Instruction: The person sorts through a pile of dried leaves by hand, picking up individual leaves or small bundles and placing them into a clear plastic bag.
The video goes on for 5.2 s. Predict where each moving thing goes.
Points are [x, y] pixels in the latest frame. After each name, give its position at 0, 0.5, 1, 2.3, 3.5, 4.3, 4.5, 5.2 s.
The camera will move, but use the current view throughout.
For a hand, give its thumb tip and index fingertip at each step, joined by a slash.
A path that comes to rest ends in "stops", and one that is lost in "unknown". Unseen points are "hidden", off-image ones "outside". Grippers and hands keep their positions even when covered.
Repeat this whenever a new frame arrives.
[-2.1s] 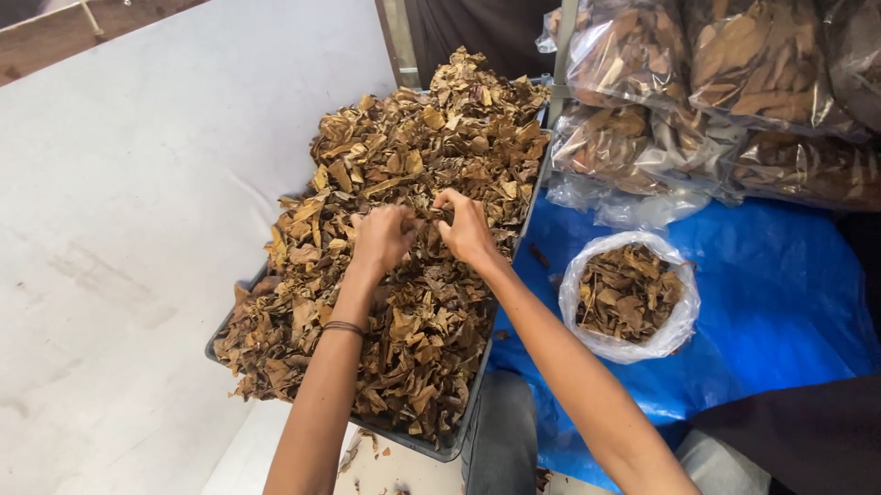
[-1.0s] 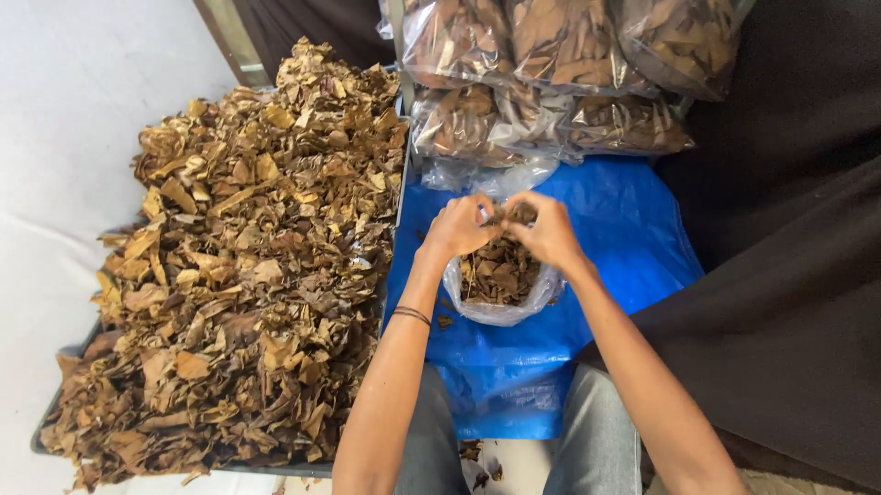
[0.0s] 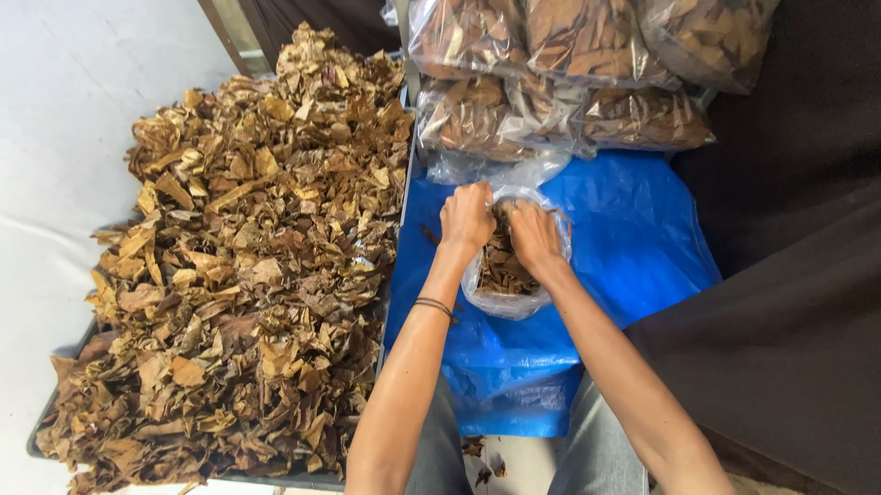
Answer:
left hand: [484, 212]/[486, 205] [482, 207]/[484, 202] [483, 208]/[484, 204] [475, 231]/[475, 209] [480, 235]/[474, 213] [402, 199]/[390, 183] [332, 202]/[320, 189] [144, 287]/[141, 268]
right hand: [513, 227]/[508, 215] [504, 243]/[508, 238] [504, 246]/[510, 242] [521, 258]/[511, 258] [507, 242]/[506, 243] [433, 198]/[434, 204] [370, 205]/[372, 209] [200, 273]/[198, 259]

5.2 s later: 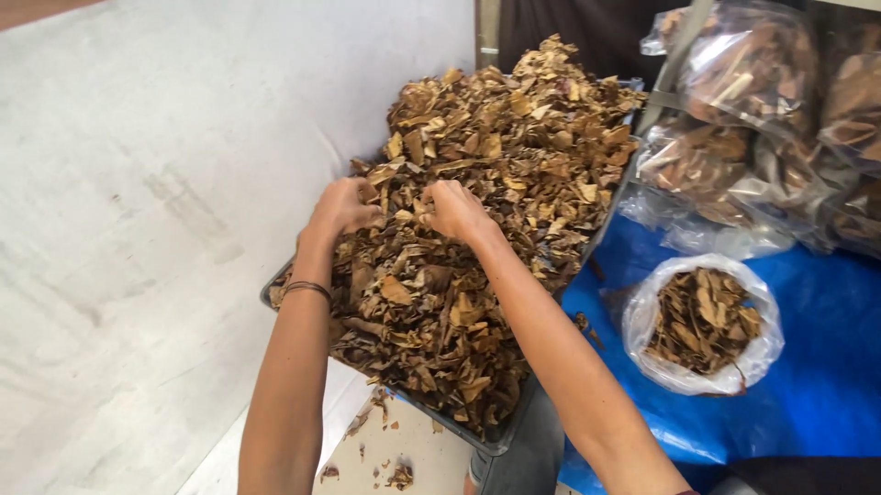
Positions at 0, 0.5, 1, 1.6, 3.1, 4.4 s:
handful of dried leaves: hidden hidden hidden [447, 217] [510, 216] [542, 201]
left hand: [378, 212]/[378, 196] [380, 227]/[385, 218] [417, 225]/[421, 211] [433, 224]/[435, 222] [496, 228]/[498, 220] [529, 218]/[527, 200]
right hand: [426, 217]/[426, 205] [425, 226]/[425, 214] [445, 208]/[445, 207] [467, 225]/[459, 222] [518, 232]/[510, 220] [549, 204]/[545, 184]

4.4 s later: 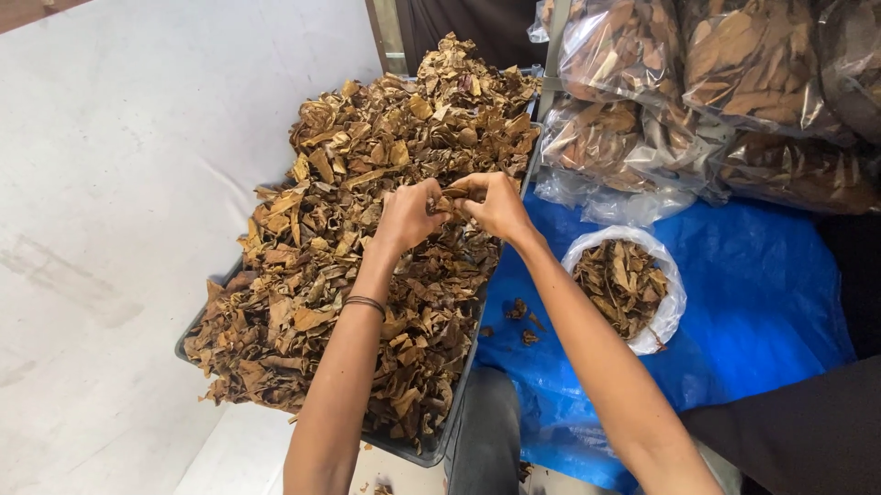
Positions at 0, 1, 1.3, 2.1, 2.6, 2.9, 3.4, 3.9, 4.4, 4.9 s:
handful of dried leaves: [453, 199] [471, 189] [519, 182] [645, 250] [624, 260] hidden hidden hidden hidden hidden
left hand: [445, 218]/[440, 201] [449, 191]/[447, 180] [494, 187]/[494, 174] [628, 256]/[624, 243] [615, 289]/[620, 268] [629, 303]/[629, 268] [634, 308]/[635, 265] [653, 313]/[636, 292] [662, 314]/[642, 290] [621, 286]/[614, 285]
right hand: [458, 202]/[451, 184] [478, 197]/[469, 176] [524, 189]/[519, 170] [646, 261]/[637, 243] [636, 277]/[631, 259] [653, 293]/[644, 264] [642, 303]/[635, 277] [669, 276]/[655, 264] [641, 266]/[633, 251] [630, 266]/[624, 262]

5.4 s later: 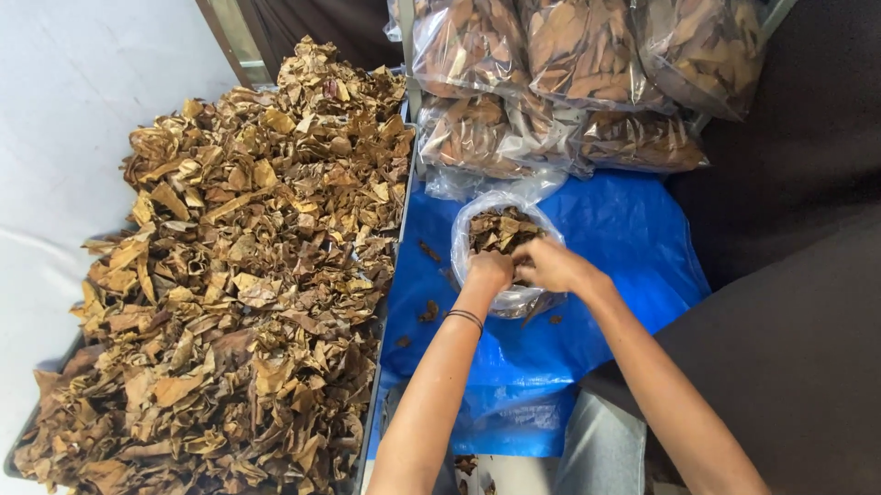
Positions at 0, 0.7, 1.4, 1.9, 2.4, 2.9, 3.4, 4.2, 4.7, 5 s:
open clear plastic bag of leaves: [507, 256] [507, 256] [507, 256] [492, 270] [497, 265] [499, 263] [499, 263] [506, 272] [497, 276] [497, 276]
thin dried leaf stem: hidden hidden [546, 330] hidden hidden hidden [525, 353] hidden hidden hidden
left hand: [502, 272]/[503, 273] [516, 272]/[520, 262] [507, 264]/[502, 252] [494, 274]/[494, 265] [500, 273]/[498, 266] [513, 252]/[500, 237] [505, 257]/[497, 230] [493, 245]/[488, 246] [469, 230]/[465, 234] [443, 215]/[445, 211]
right hand: [516, 282]/[510, 278] [528, 267]/[527, 261] [516, 294]/[513, 287] [541, 251]/[544, 242] [546, 246]/[546, 237] [547, 277]/[553, 276] [539, 322]/[538, 321] [512, 248]/[524, 244] [516, 265]/[517, 259] [490, 252]/[494, 249]

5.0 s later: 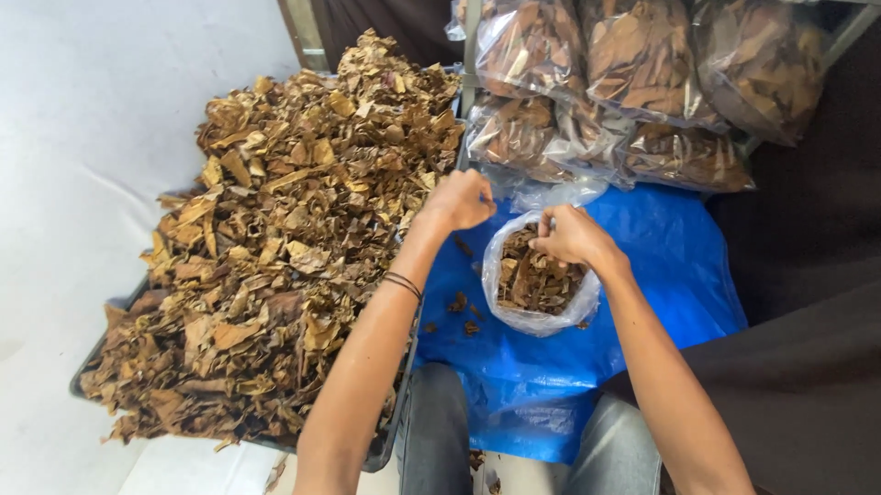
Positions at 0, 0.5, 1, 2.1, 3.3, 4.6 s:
small bunch of dried leaves: hidden hidden hidden [223, 326] [246, 270] [453, 219]
small clump of dried leaves: hidden hidden hidden hidden [183, 308] [305, 230]
left hand: [495, 209]/[496, 205] [362, 205]/[357, 202] [231, 271]/[220, 250] [206, 379]/[200, 333] [205, 314]/[213, 282] [325, 234]/[326, 213]
right hand: [539, 248]/[543, 246] [411, 225]/[407, 221] [297, 266]/[284, 254] [229, 338]/[218, 333] [242, 285]/[234, 269] [448, 228]/[443, 208]

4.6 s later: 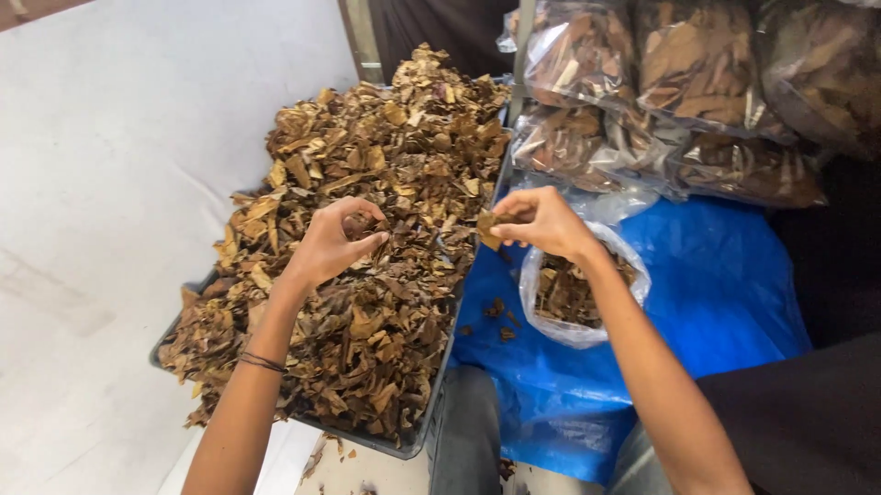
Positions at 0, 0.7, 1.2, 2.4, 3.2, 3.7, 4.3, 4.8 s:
open clear plastic bag of leaves: [584, 285] [584, 285] [584, 285] [582, 278] [592, 264] [588, 274] [586, 279] [593, 279]
small bunch of dried leaves: [501, 224] [598, 275] hidden hidden hidden hidden hidden hidden
small clump of dried leaves: [363, 228] [453, 218] [498, 232] hidden hidden hidden hidden hidden
left hand: [381, 233]/[383, 213] [470, 233]/[475, 211] [508, 238]/[514, 218] [523, 226]/[532, 204] [487, 222]/[494, 201] [451, 220]/[455, 202] [441, 223]/[444, 203] [492, 234]/[498, 216]
right hand: [496, 232]/[492, 213] [598, 279]/[591, 271] [604, 279]/[604, 266] [586, 245]/[587, 230] [593, 247]/[598, 252] [590, 245]/[602, 250] [583, 250]/[601, 257] [581, 263]/[591, 267]

